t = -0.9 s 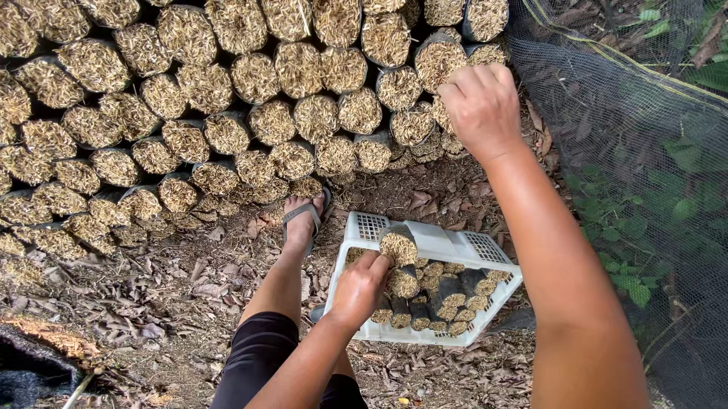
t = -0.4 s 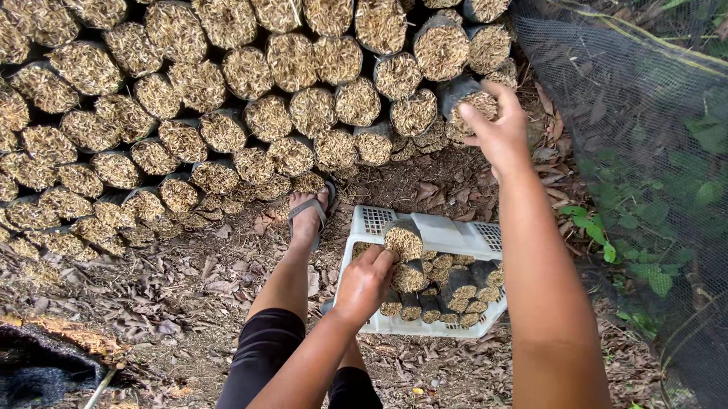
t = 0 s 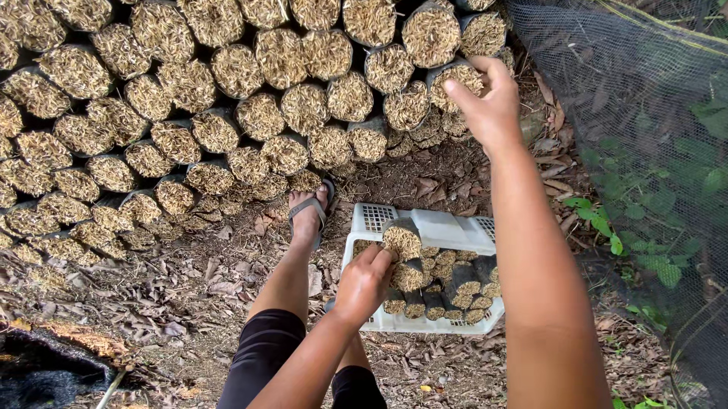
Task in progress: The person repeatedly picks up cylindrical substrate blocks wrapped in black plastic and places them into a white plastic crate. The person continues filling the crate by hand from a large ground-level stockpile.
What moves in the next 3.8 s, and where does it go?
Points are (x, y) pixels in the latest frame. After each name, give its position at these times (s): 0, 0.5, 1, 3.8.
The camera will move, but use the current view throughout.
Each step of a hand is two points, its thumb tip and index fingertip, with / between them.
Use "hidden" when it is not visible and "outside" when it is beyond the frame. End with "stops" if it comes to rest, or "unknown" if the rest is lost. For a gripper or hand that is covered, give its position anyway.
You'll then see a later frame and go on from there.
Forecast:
black-wrapped cylindrical substrate block: (457, 86) (449, 82) (437, 70) (447, 84)
black-wrapped cylindrical substrate block: (402, 240) (397, 237) (395, 196) outside
left hand: (387, 272)/(390, 258) (387, 265)/(388, 257) (378, 232)/(382, 219) outside
right hand: (449, 84)/(473, 58) (481, 74)/(478, 70) (427, 192)/(430, 156) (456, 90)/(470, 77)

